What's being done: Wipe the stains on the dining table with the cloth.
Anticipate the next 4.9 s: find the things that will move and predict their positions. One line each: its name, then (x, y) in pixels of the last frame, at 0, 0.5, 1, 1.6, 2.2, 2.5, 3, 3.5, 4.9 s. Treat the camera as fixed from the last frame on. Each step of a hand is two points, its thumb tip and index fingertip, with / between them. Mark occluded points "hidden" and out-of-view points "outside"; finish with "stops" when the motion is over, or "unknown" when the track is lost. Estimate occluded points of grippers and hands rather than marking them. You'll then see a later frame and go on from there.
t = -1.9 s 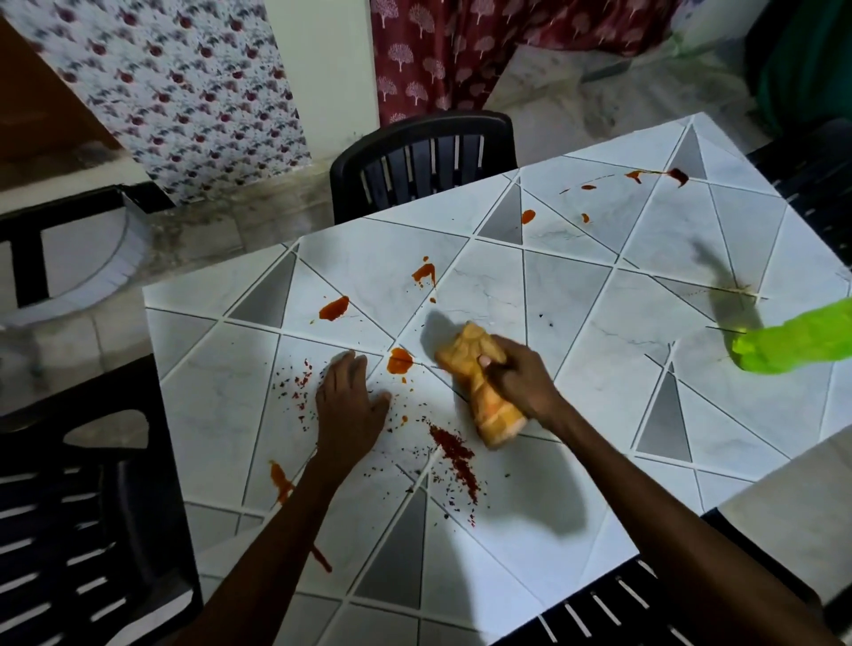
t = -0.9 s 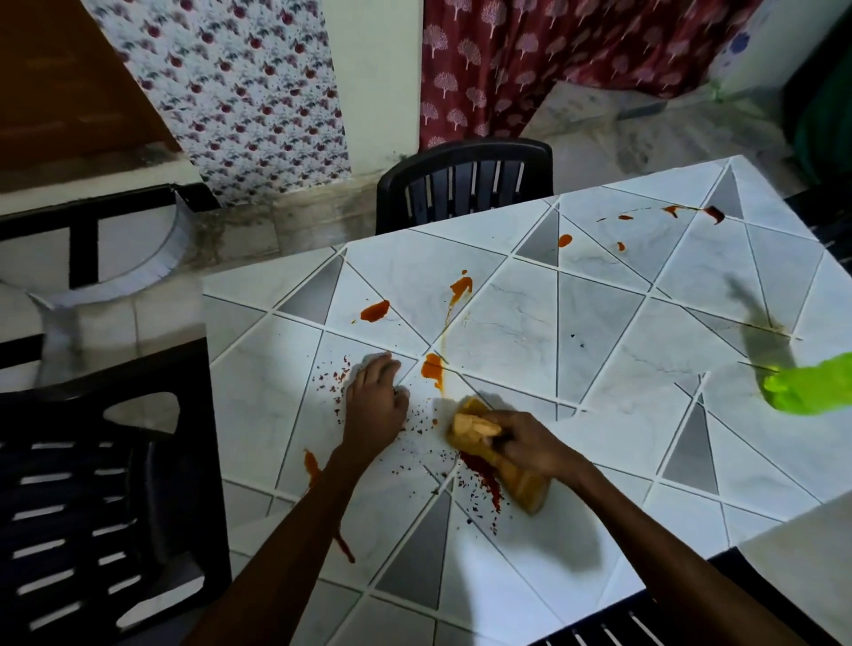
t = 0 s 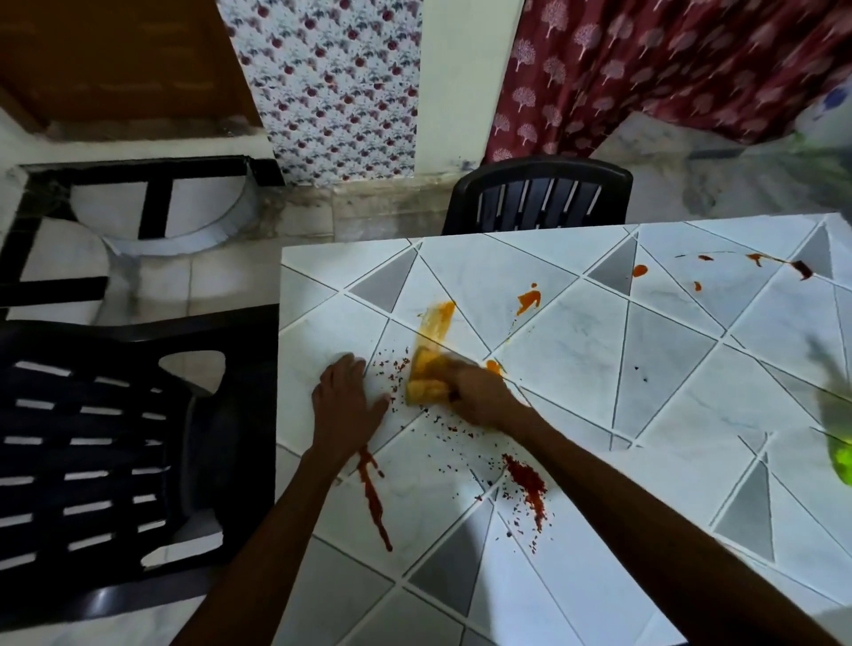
orange-yellow cloth: (433, 380) (467, 376) (355, 312) (434, 473) (351, 333) (343, 370) (449, 498) (511, 433) (507, 575)
pile of red flakes: (527, 485) (527, 485) (527, 485) (527, 485) (527, 485) (527, 485) (527, 485) (527, 485) (466, 573)
left hand: (387, 398)/(359, 364) (345, 391)/(326, 372) (321, 396)/(315, 369) (332, 417)/(323, 395) (308, 450)/(302, 413) (309, 460)/(310, 414) (320, 446)/(314, 420) (396, 502)/(399, 474) (420, 577)/(422, 533)
right hand: (447, 397)/(424, 371) (472, 365)/(453, 352) (358, 312)/(349, 307) (454, 473)/(430, 464) (347, 334)/(332, 312) (344, 375)/(330, 349) (447, 493)/(426, 473) (533, 434)/(497, 407) (518, 562)/(503, 527)

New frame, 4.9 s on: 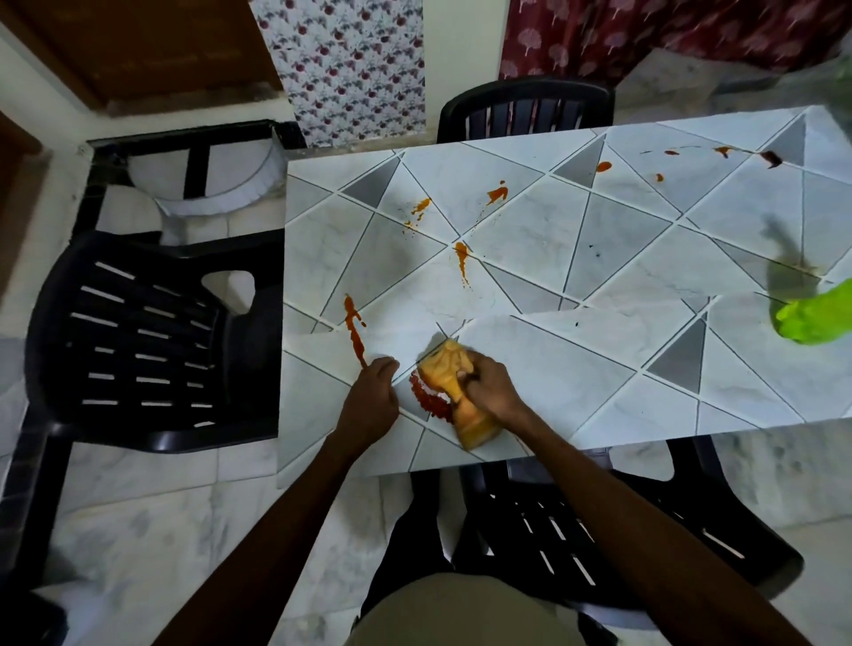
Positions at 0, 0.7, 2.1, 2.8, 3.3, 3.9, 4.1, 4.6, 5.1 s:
orange-yellow cloth: (457, 389) (623, 349) (405, 359) (536, 405) (452, 415) (448, 400) (466, 366) (396, 390) (357, 400)
pile of red flakes: (430, 400) (431, 402) (431, 414) (433, 419) (426, 420) (401, 422) (401, 422) (400, 426) hidden
left hand: (387, 388)/(392, 362) (399, 397)/(399, 370) (349, 427)/(345, 398) (375, 440)/(364, 405) (361, 445)/(357, 407) (345, 429)/(357, 408) (341, 427)/(354, 405) (347, 435)/(352, 405) (280, 446)/(281, 432)
right hand: (463, 376)/(456, 357) (639, 338)/(633, 333) (406, 377)/(399, 352) (541, 396)/(542, 386) (453, 408)/(456, 398) (458, 385)/(454, 379) (461, 347)/(471, 348) (397, 413)/(387, 384) (352, 373)/(343, 359)

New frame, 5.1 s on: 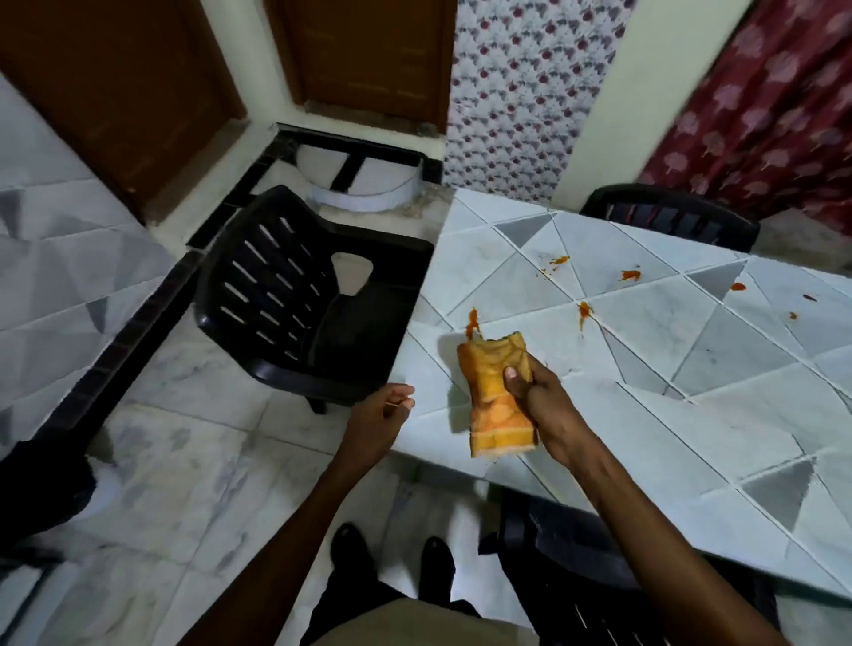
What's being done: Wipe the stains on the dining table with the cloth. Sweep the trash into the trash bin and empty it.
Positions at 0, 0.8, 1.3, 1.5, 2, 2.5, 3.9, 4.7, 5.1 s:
orange-yellow cloth: (497, 393) outside outside outside (64, 459) (81, 448) (47, 493) (390, 518) (461, 506)
trash bin with black liner: (53, 490) (53, 490) (53, 490) (53, 490) (84, 478) (99, 475) (97, 487) (339, 525) (372, 548)
left hand: (410, 404)/(415, 393) outside outside outside (15, 506)/(4, 522) (38, 506)/(41, 515) outside (223, 569)/(244, 549) (283, 600)/(294, 589)
right hand: (504, 368)/(497, 355) outside/(2, 432) outside outside (43, 461)/(71, 450) (69, 448)/(86, 435) (16, 497)/(62, 456) (387, 512)/(385, 496) (460, 501)/(451, 482)

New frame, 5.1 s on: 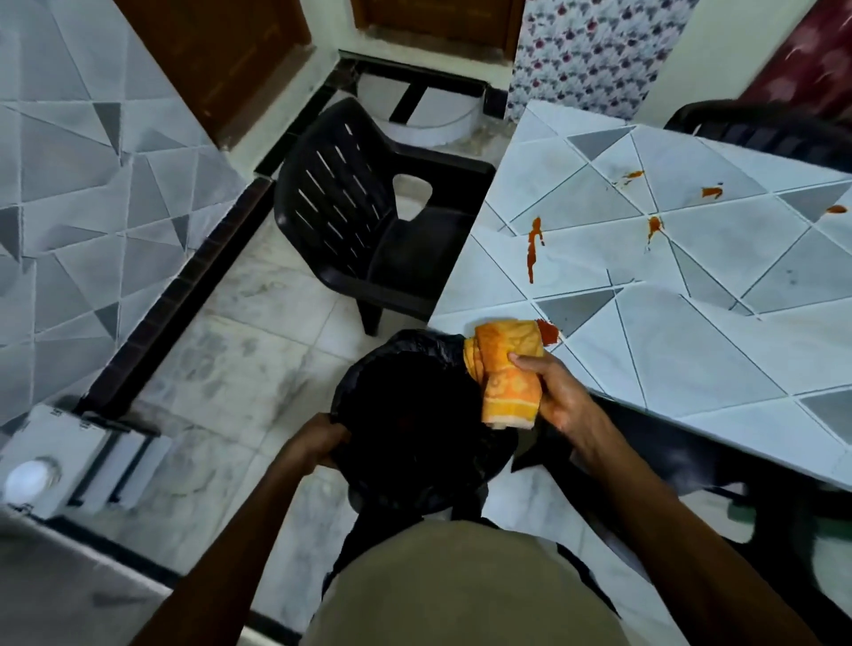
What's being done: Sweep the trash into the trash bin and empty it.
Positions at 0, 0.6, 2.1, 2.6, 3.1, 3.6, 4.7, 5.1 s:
orange-yellow cloth: (507, 370) (613, 282) (599, 336) (458, 388) (279, 378) (145, 334) (139, 347) (141, 346)
trash bin with black liner: (419, 420) (461, 430) (481, 418) (426, 420) (232, 402) (101, 355) (116, 355) (128, 365)
left hand: (347, 436)/(355, 432) (408, 452)/(399, 453) (432, 440)/(427, 436) (384, 450)/(383, 449) (210, 450)/(213, 448) (88, 405)/(92, 411) (125, 382)/(133, 394) (137, 390)/(137, 398)
right hand: (507, 363)/(499, 353) (616, 292)/(615, 274) (609, 322)/(598, 312) (454, 370)/(450, 356) (273, 351)/(277, 359) (132, 334)/(145, 316) (135, 345)/(138, 337) (135, 343)/(140, 337)

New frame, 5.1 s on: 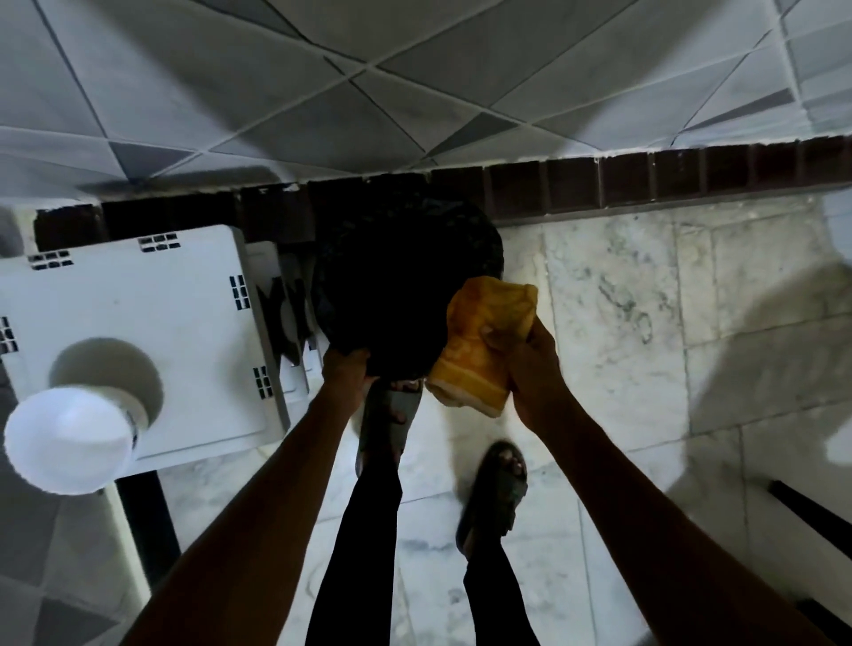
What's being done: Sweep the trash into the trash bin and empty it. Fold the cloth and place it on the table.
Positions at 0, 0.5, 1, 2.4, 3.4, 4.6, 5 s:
orange-yellow cloth: (481, 344) (545, 381) hidden hidden hidden hidden hidden
left hand: (376, 354)/(357, 340) (376, 372)/(370, 378) unknown
right hand: (485, 337)/(493, 307) (548, 369)/(547, 329) unknown

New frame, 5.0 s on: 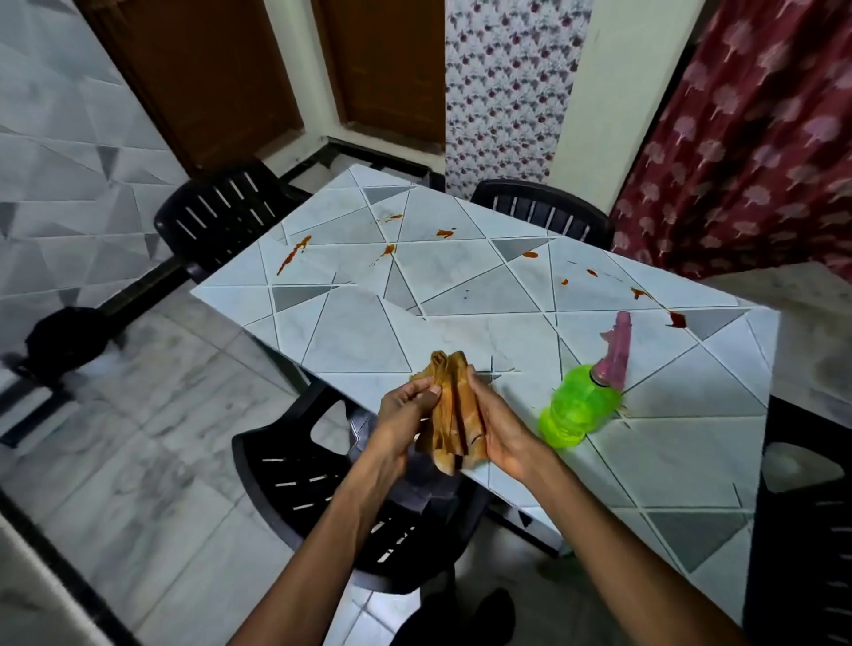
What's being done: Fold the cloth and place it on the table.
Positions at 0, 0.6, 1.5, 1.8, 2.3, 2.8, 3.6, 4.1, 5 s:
orange-yellow cloth: (451, 409) (412, 373) (435, 350) (448, 359) (468, 381) (445, 380) (397, 281) (395, 328) (388, 320)
left hand: (439, 391)/(445, 384) (425, 331)/(439, 334) (392, 323)/(427, 348) (418, 329)/(433, 338) (439, 357)/(430, 361) (408, 364)/(409, 353) (359, 301)/(361, 284) (369, 366)/(375, 348) (407, 385)/(409, 364)
right hand: (465, 374)/(437, 387) (448, 405)/(473, 350) (451, 317)/(445, 303) (463, 338)/(456, 324) (476, 359)/(472, 347) (468, 365)/(463, 343) (426, 293)/(431, 275) (442, 356)/(429, 344) (448, 367)/(447, 362)

